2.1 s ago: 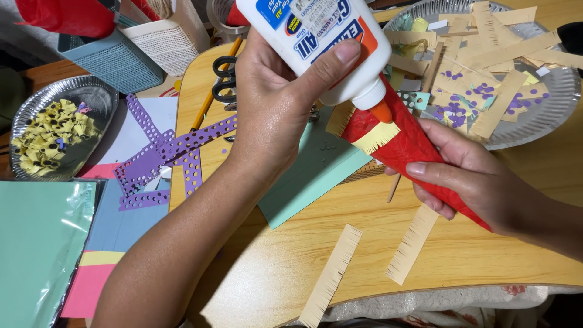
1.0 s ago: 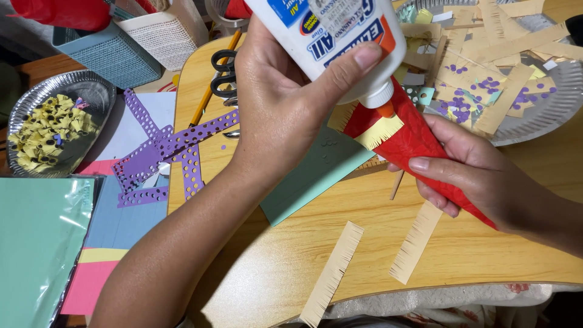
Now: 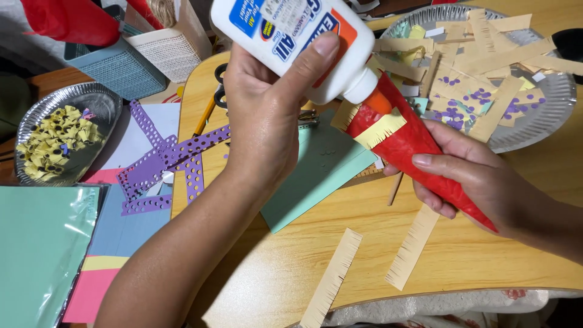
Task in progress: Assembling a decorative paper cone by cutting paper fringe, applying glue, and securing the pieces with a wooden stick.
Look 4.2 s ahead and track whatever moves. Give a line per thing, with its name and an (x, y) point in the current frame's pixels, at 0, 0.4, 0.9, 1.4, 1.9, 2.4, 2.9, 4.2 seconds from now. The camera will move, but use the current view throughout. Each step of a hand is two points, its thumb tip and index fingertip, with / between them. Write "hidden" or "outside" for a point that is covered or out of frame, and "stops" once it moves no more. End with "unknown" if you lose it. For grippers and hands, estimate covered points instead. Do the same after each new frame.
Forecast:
white Elmer's glue bottle: (299, 38) (317, 51) (323, 50) (310, 44) (296, 39) (304, 43) (316, 49) (302, 42)
red paper cone with yellow fringe: (414, 148) (416, 148) (416, 148) (417, 147) (419, 139) stops
left hand: (332, 45)/(303, 26) (357, 65)/(318, 39) (362, 69)/(323, 45) (348, 58)/(310, 33) (328, 45)/(297, 23) (346, 56)/(309, 31) (355, 65)/(322, 38) (338, 51)/(311, 35)
right hand: (416, 160)/(389, 125) (416, 157)/(389, 125) (416, 157)/(387, 127) (418, 156)/(388, 122) (430, 157)/(392, 127) (416, 164)/(394, 129) (414, 163)/(394, 135) (417, 159)/(393, 137)

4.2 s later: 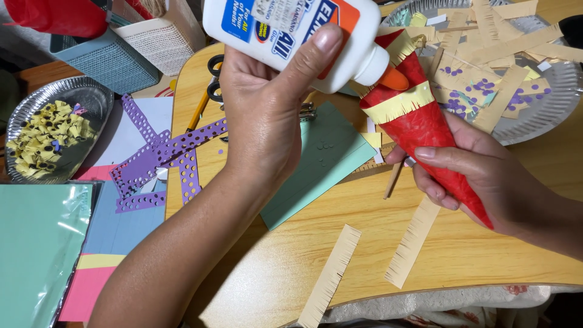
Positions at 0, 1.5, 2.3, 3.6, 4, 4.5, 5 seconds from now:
white Elmer's glue bottle: (296, 29) (316, 42) (317, 39) (229, 16) (147, 55) (138, 41) hidden
red paper cone with yellow fringe: (423, 129) (424, 127) (425, 126) (414, 120) (418, 117) (414, 111) (423, 105)
left hand: (335, 38)/(306, 22) (361, 60)/(324, 36) (364, 62)/(322, 39) outside (188, 33)/(180, 19) (226, 115)/(217, 104) (293, 105)/(274, 79)
right hand: (417, 153)/(393, 130) (425, 144)/(399, 152) (431, 143)/(396, 135) (428, 144)/(397, 133) (433, 138)/(399, 144) (433, 134)/(399, 138) (435, 132)/(403, 134)

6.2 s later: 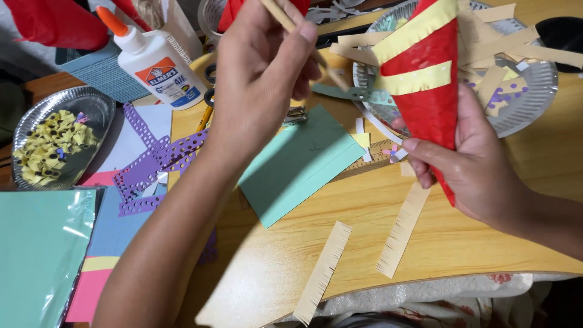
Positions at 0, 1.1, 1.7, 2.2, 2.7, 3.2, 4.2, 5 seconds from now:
red paper cone with yellow fringe: (428, 96) (394, 119) (393, 120) (394, 118) (390, 115) (387, 115) (396, 111) (395, 112)
wooden stick: (302, 40) (298, 65) (299, 67) (284, 58) (276, 46) (269, 49) (299, 78) (308, 82)
left hand: (307, 24)/(306, 36) (351, 97)/(350, 90) (354, 103)/(353, 95) (356, 105)/(352, 98) (298, 47)/(302, 52) (290, 45)/(302, 67) (316, 97)/(307, 100) (323, 104)/(309, 111)
right hand: (410, 145)/(422, 76) (401, 149)/(389, 99) (401, 150)/(387, 101) (401, 151)/(385, 105) (401, 148)/(386, 104) (401, 146)/(388, 107) (410, 140)/(397, 100) (411, 140)/(396, 99)

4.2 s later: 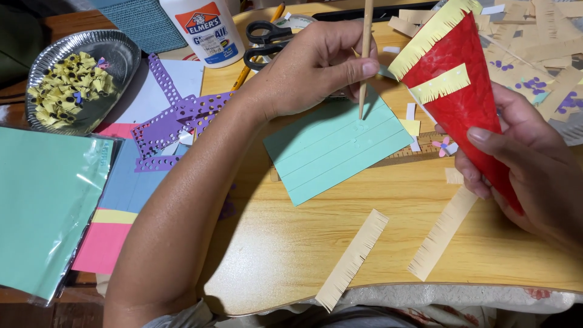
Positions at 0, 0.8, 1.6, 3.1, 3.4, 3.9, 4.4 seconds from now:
wooden stick: (366, 44) (373, 51) (396, 29) (369, 33) (369, 34) (382, 30) (365, 48)
left hand: (380, 68)/(368, 71) (382, 78)/(366, 84) (422, 41)/(402, 42) (446, 77)/(430, 69) (443, 77)/(427, 67) (403, 18)/(381, 42) (387, 74)/(366, 76)
right hand: (472, 132)/(458, 87) (474, 132)/(458, 86) (456, 143)/(447, 96) (456, 145)/(446, 99) (456, 144)/(444, 98) (460, 141)/(446, 97) (466, 136)/(453, 91)

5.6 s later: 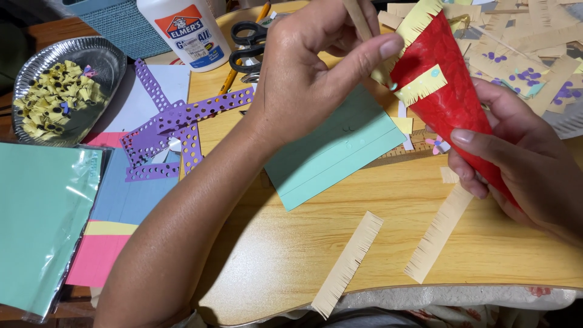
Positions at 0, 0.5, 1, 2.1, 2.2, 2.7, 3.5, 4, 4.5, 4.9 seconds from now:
red paper cone with yellow fringe: (447, 96) (448, 98) (448, 99) (449, 99) (449, 99) (444, 95) (456, 88) (459, 90) (456, 93) (456, 95)
wooden stick: (363, 29) (375, 35) (374, 35) (373, 34) (375, 34) (350, 26) (363, 24) (364, 35) (390, 55) (375, 48)
left hand: (398, 40)/(378, 57) (424, 63)/(402, 66) (428, 73)/(408, 66) (428, 65)/(404, 62) (430, 66)/(404, 62) outside/(349, 17) (387, 44)/(375, 53) (390, 63)/(388, 62) (406, 113)/(389, 112) (386, 97)/(372, 99)
right hand: (458, 134)/(444, 81) (456, 135)/(441, 86) (456, 135)/(438, 89) (458, 134)/(439, 88) (458, 134)/(438, 90) (461, 130)/(439, 87) (484, 123)/(441, 90) (474, 111)/(441, 125) (468, 119)/(444, 123) (471, 119)/(447, 107)

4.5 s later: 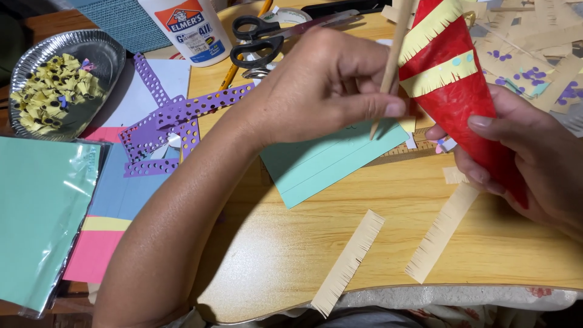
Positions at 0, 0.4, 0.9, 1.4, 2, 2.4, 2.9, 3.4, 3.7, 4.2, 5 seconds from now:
wooden stick: (394, 53) (379, 46) (389, 58) (380, 43) (374, 24) (376, 27) (374, 30) (370, 31) (374, 27) (387, 26) (364, 8)
left hand: (409, 112)/(392, 111) (389, 96)/(375, 98) (401, 109)/(376, 110) (406, 84)/(403, 86) (426, 65)/(406, 74) (434, 65)/(433, 60) (435, 69)/(434, 63) (440, 76)/(438, 66) (436, 64)/(435, 62) (435, 63)/(431, 62) outside
right hand: (471, 119)/(447, 122) (474, 119)/(450, 107) (474, 117)/(444, 120) (474, 120)/(447, 105) (466, 124)/(440, 95) (464, 127)/(438, 96) (464, 129)/(439, 100) (465, 127)/(438, 98) (464, 126)/(439, 97) (465, 128)/(439, 98) (467, 133)/(438, 96)

